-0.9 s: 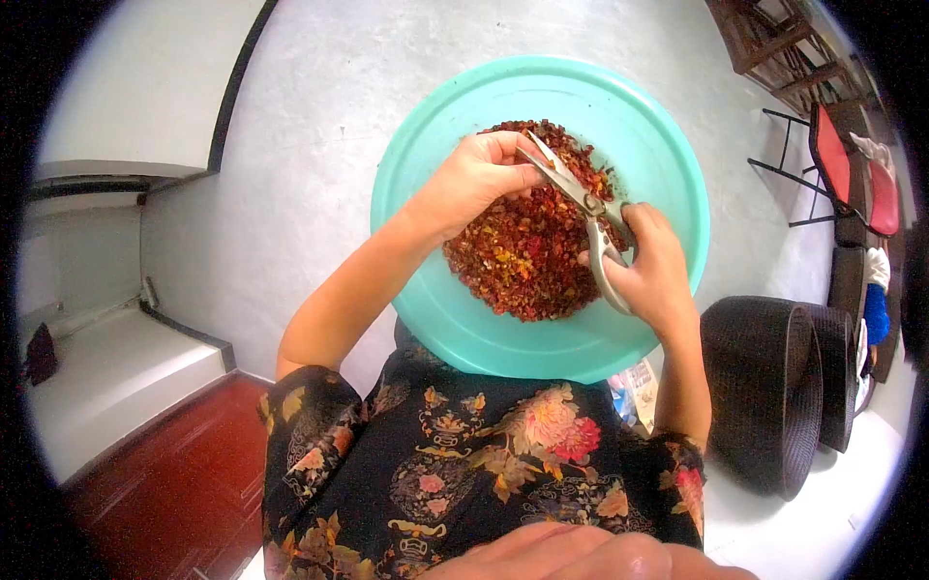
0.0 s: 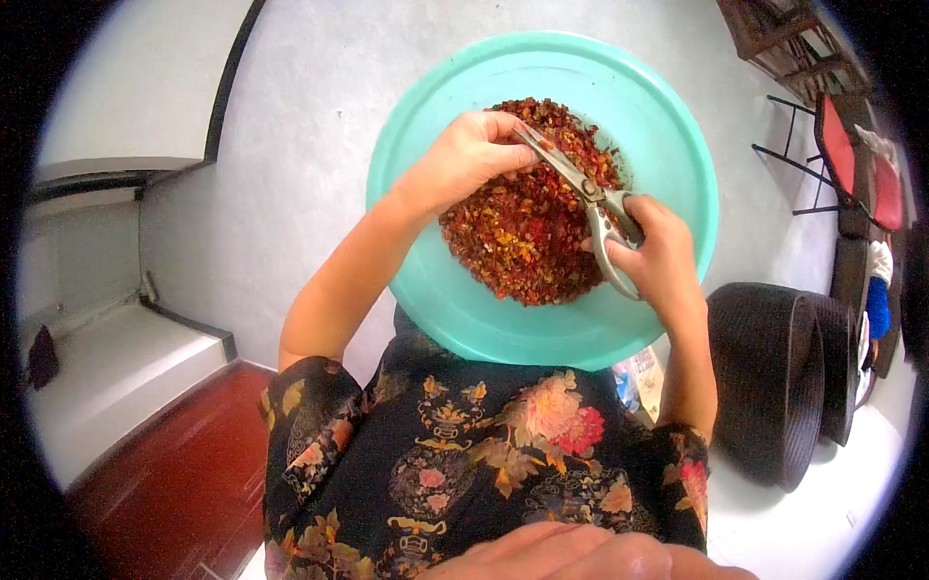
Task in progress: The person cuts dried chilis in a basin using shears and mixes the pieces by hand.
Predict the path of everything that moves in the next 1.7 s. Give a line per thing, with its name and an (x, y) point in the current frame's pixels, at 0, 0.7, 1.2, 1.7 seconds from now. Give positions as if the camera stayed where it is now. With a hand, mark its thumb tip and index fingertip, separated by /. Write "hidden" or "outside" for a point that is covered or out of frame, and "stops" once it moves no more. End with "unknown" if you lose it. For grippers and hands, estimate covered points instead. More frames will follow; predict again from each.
grey-handled metal shears: (589, 190) (618, 170) (605, 186) (594, 194)
left hand: (533, 157)/(541, 153) (532, 231)/(534, 219) (546, 154)/(552, 151) (543, 161)/(549, 155)
right hand: (606, 241)/(625, 216) (612, 223)/(641, 214) (592, 247)/(632, 197) (593, 249)/(628, 217)

